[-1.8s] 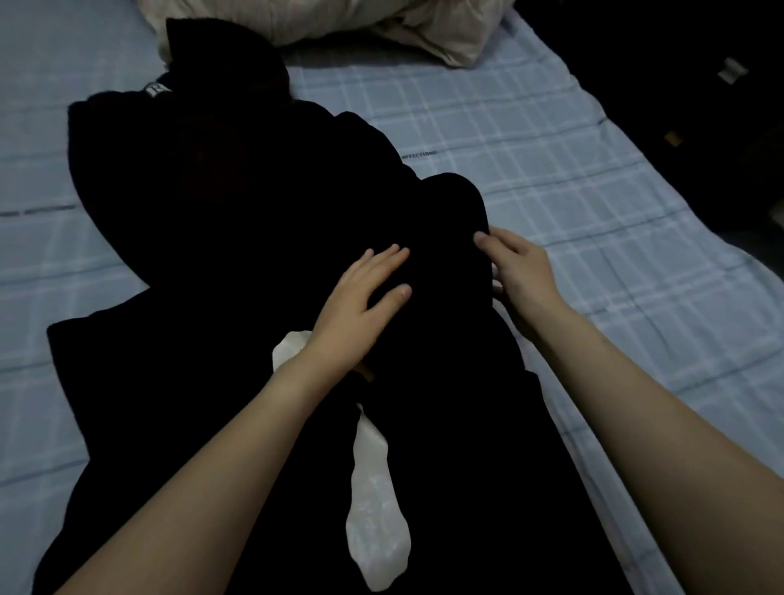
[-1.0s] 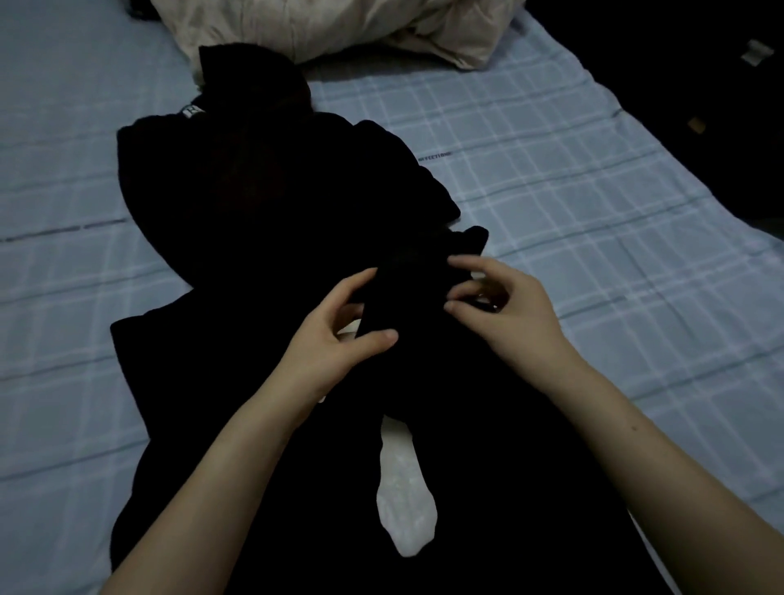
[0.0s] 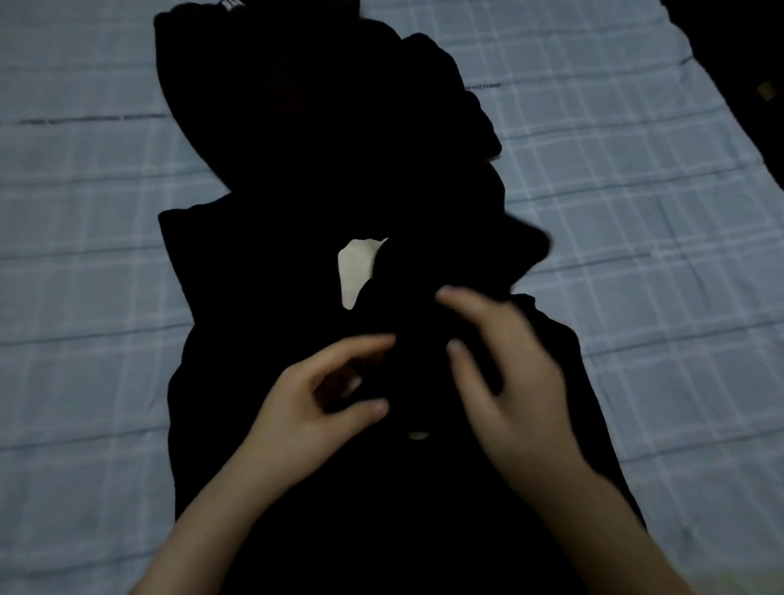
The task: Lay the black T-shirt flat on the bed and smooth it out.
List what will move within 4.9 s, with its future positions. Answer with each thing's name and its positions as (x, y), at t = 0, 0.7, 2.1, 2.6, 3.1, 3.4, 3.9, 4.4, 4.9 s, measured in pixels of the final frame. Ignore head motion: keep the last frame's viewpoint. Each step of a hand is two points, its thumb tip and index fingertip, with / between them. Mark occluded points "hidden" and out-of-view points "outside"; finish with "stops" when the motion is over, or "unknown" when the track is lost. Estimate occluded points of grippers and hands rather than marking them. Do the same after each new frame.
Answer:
black shirt with white print: (392, 380) (383, 376) (449, 336) (439, 342) (437, 347) (445, 344) (448, 378) (428, 403) (422, 414)
left hand: (380, 400)/(394, 345) (440, 268)/(434, 222) (530, 183)/(535, 149) (539, 231)/(534, 184) (530, 230)/(523, 182) (502, 272)/(500, 234) (427, 366)/(417, 335) (384, 445)/(376, 392) (401, 440)/(411, 402)
right hand: (456, 344)/(439, 288) (489, 315)/(516, 287) (632, 293)/(642, 263) (609, 305)/(632, 279) (621, 320)/(620, 285) (610, 332)/(595, 328) (512, 394)/(497, 369) (514, 434)/(493, 424) (468, 474)/(506, 432)

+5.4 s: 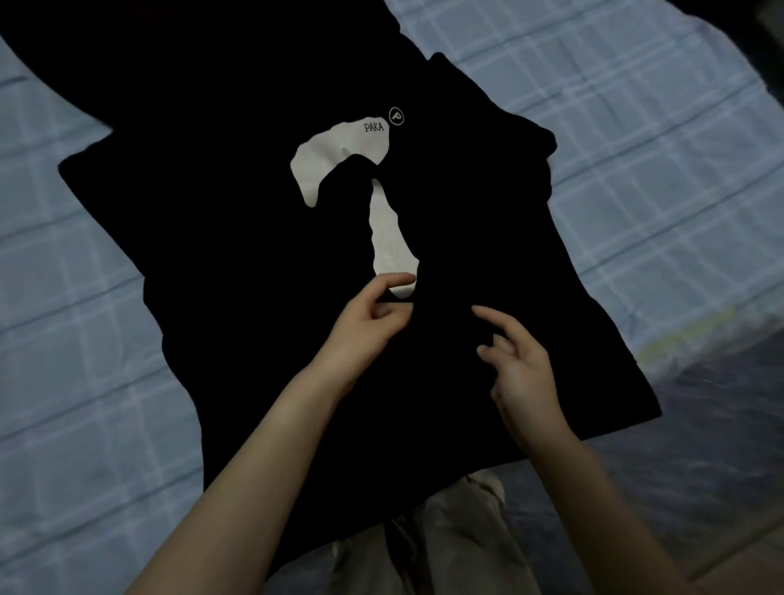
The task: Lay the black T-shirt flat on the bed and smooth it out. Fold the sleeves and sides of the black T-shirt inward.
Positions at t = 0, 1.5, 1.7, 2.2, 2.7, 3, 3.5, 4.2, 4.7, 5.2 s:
black shirt with white print: (380, 276) (374, 268) (376, 265) (375, 274) (377, 270) (373, 266) (362, 266) (371, 273) (371, 273) (347, 264)
left hand: (410, 313)/(417, 282) (421, 308)/(405, 250) (415, 301)/(388, 226) (404, 243)/(406, 205) (377, 368)/(368, 308) (322, 340)/(312, 301) (315, 382)/(293, 318) (178, 328)/(144, 289) (134, 286)/(113, 258) (113, 218)/(70, 157)
right hand: (478, 347)/(468, 312) (466, 282)/(491, 245) (476, 295)/(491, 246) (475, 264)/(484, 224) (402, 375)/(407, 319) (372, 383)/(373, 333) (370, 370)/(411, 308) (241, 323)/(242, 272) (202, 287)/(197, 245) (138, 252)/(124, 180)

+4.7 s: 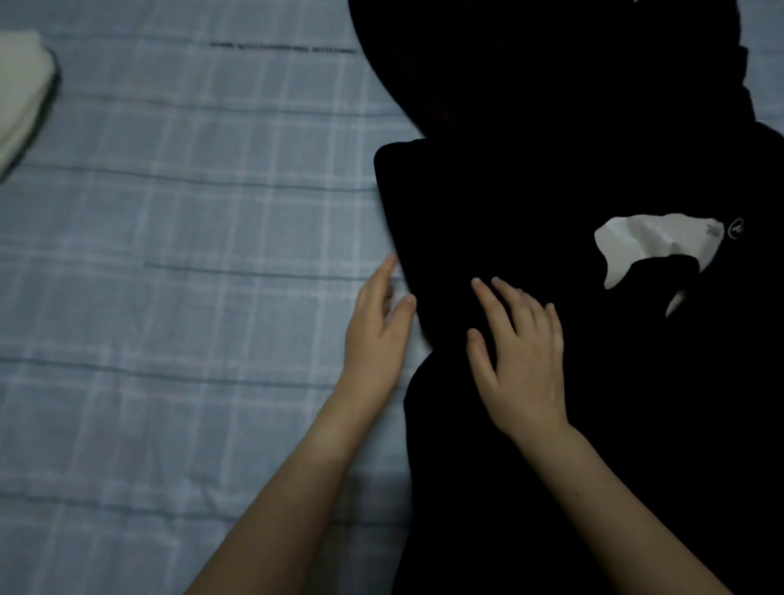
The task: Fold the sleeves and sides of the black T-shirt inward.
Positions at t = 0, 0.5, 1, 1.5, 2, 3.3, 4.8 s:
black shirt with white print: (612, 380) (610, 364) (640, 373) (652, 374) (636, 377) (533, 364) (301, 264)
left hand: (407, 295)/(394, 256) (443, 228)/(443, 155) (587, 221)/(617, 174) (625, 240)/(632, 219) (525, 299)/(536, 273) (140, 338)/(147, 308) outside
right hand: (477, 329)/(481, 279) (439, 268)/(463, 192) (671, 199)/(677, 166) (715, 244)/(757, 169) (648, 235)/(633, 226) (281, 335)/(280, 286) (129, 355)/(137, 307)

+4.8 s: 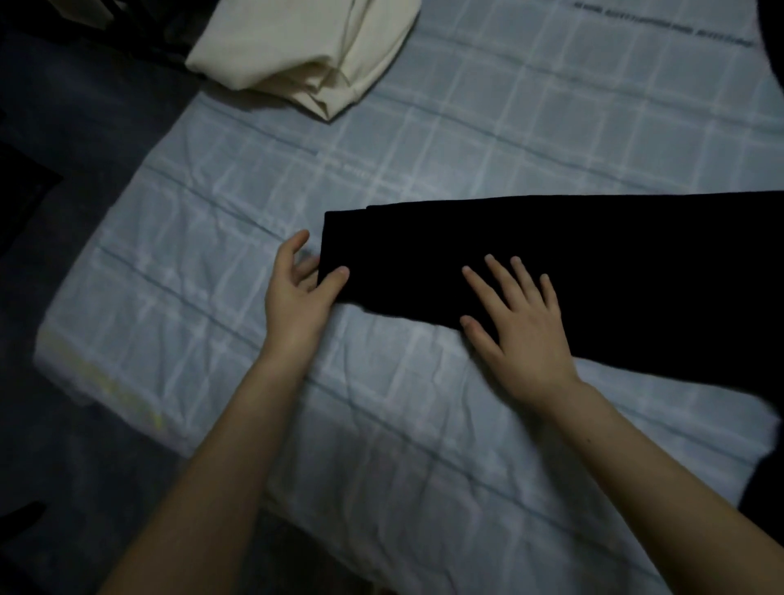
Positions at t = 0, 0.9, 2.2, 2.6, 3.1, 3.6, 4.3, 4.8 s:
black shirt with white print: (686, 288) outside outside outside outside outside outside outside
left hand: (343, 268)/(313, 231) (402, 286)/(367, 239) outside outside outside outside outside outside
right hand: (467, 315)/(469, 267) (584, 360)/(617, 318) outside outside outside outside outside outside

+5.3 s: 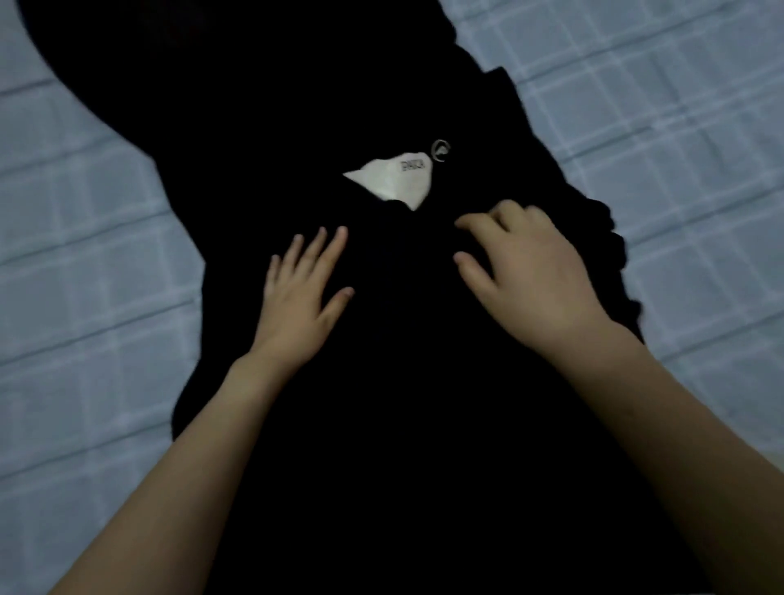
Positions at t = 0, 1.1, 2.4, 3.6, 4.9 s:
black shirt with white print: (404, 337) (390, 296) (379, 323) (352, 347) (371, 284)
left hand: (347, 286)/(336, 229) (231, 178)/(210, 146) (176, 265)/(153, 229) (343, 365)/(367, 308) (317, 214)/(321, 176)
right hand: (458, 249)/(462, 218) (372, 172)/(369, 160) (328, 198)/(338, 203) (447, 388)/(472, 329) (442, 201)/(441, 151)

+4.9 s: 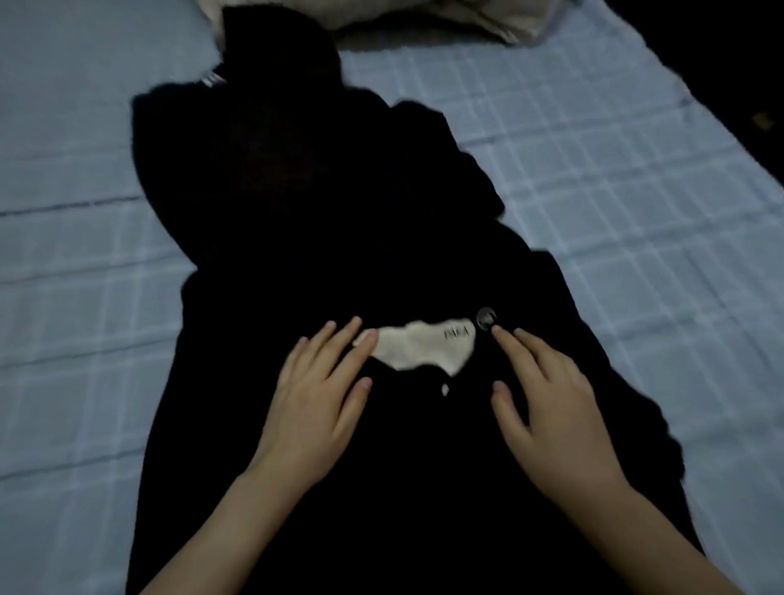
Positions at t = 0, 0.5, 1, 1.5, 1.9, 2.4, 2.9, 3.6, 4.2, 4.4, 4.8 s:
black shirt with white print: (410, 460) (388, 385) (393, 386) (402, 558) (393, 560) (407, 518) outside outside (442, 573) (443, 562) (433, 537)
left hand: (365, 375)/(372, 332) (333, 269)/(317, 228) (332, 219)/(332, 184) (339, 426)/(357, 389) (316, 374)/(324, 340) (378, 250)/(379, 214) outside/(466, 540) outside/(504, 539) (343, 443)/(345, 395) (336, 433)/(333, 405) (314, 399)/(315, 371)
right hand: (494, 383)/(495, 329) (413, 241)/(410, 199) (413, 197)/(402, 174) (488, 419)/(466, 399) (511, 357)/(514, 364) (436, 291)/(429, 239) outside/(562, 569) (551, 523)/(533, 452) (474, 421)/(456, 384) (490, 381)/(473, 369) (469, 377)/(451, 355)

